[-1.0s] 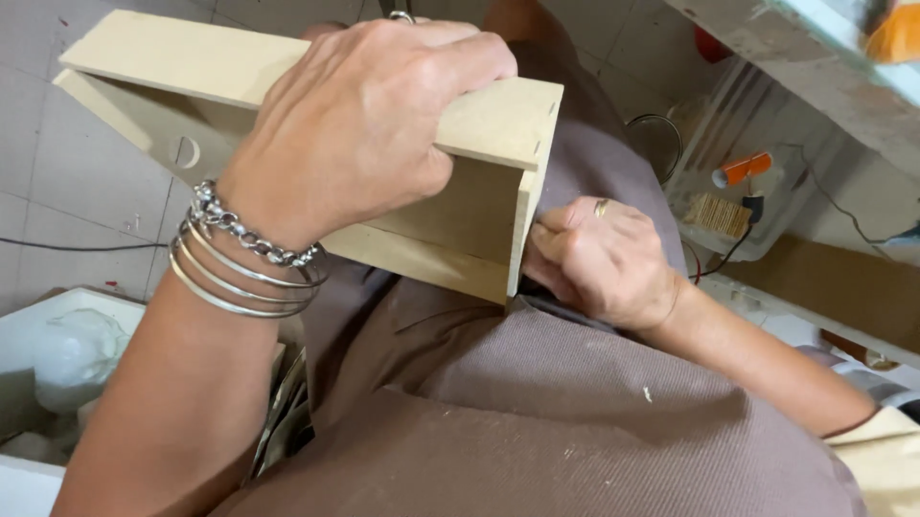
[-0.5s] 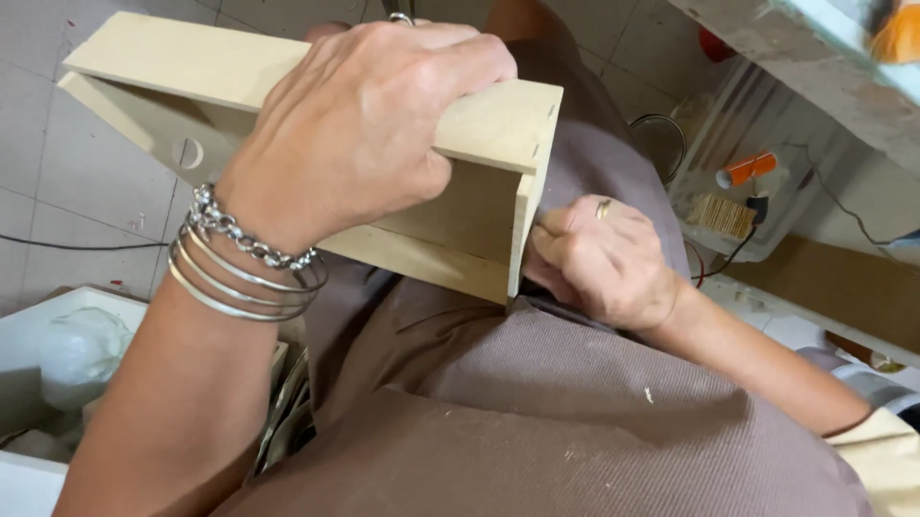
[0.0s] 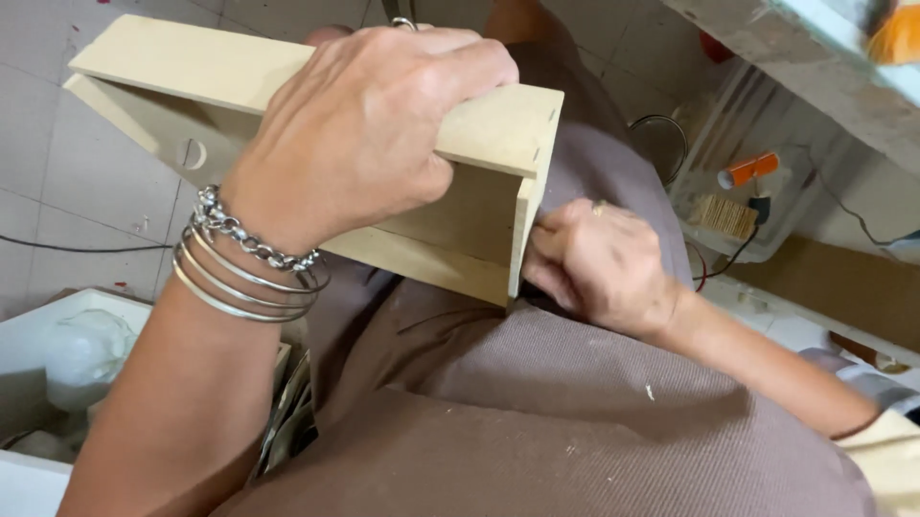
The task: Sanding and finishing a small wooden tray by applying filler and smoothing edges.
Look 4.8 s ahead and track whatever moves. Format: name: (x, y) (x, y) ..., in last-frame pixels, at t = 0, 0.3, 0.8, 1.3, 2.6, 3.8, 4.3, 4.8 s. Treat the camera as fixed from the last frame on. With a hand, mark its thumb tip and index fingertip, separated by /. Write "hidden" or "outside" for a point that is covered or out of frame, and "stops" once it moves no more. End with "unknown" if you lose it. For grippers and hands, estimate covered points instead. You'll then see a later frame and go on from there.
folded piece of sandpaper: (539, 230) (534, 243) (557, 247) (555, 245) (551, 244) (556, 244) (557, 244) (535, 228)
right hand: (532, 244)/(545, 245) (531, 242)/(557, 258) (551, 254)/(553, 251) (537, 233)/(561, 244) (527, 248)/(549, 252) (531, 238)/(550, 253) stops

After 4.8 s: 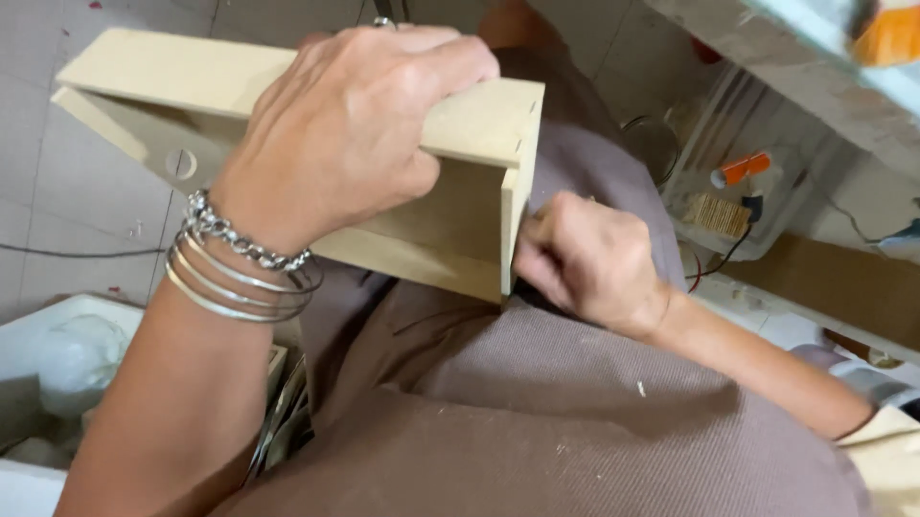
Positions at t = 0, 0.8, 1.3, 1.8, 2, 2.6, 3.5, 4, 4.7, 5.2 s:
small wooden tray: (335, 164) (354, 219) (359, 216) (336, 211) (333, 213) (330, 215) (336, 213) (354, 219) (361, 220) (344, 230)
folded piece of sandpaper: (529, 230) (512, 222) (515, 242) (497, 209) (505, 223) (497, 217) (451, 157) (498, 236) (502, 243) (524, 234)
left hand: (397, 140)/(455, 96) (326, 193)/(377, 158) (319, 196)/(378, 156) (323, 201)/(393, 152) (318, 215)/(397, 157) (318, 230)/(393, 157) (338, 176)/(378, 156) (345, 185)/(385, 175) (327, 189)/(390, 169) (338, 178)/(361, 167)
right hand: (522, 237)/(538, 249) (518, 232)/(517, 220) (523, 253)/(516, 241) (509, 218)/(499, 210) (508, 240)/(508, 222) (512, 239)/(507, 226) (451, 160)/(456, 152) (500, 240)/(499, 239) (503, 245)/(500, 242) (524, 253)/(518, 248)

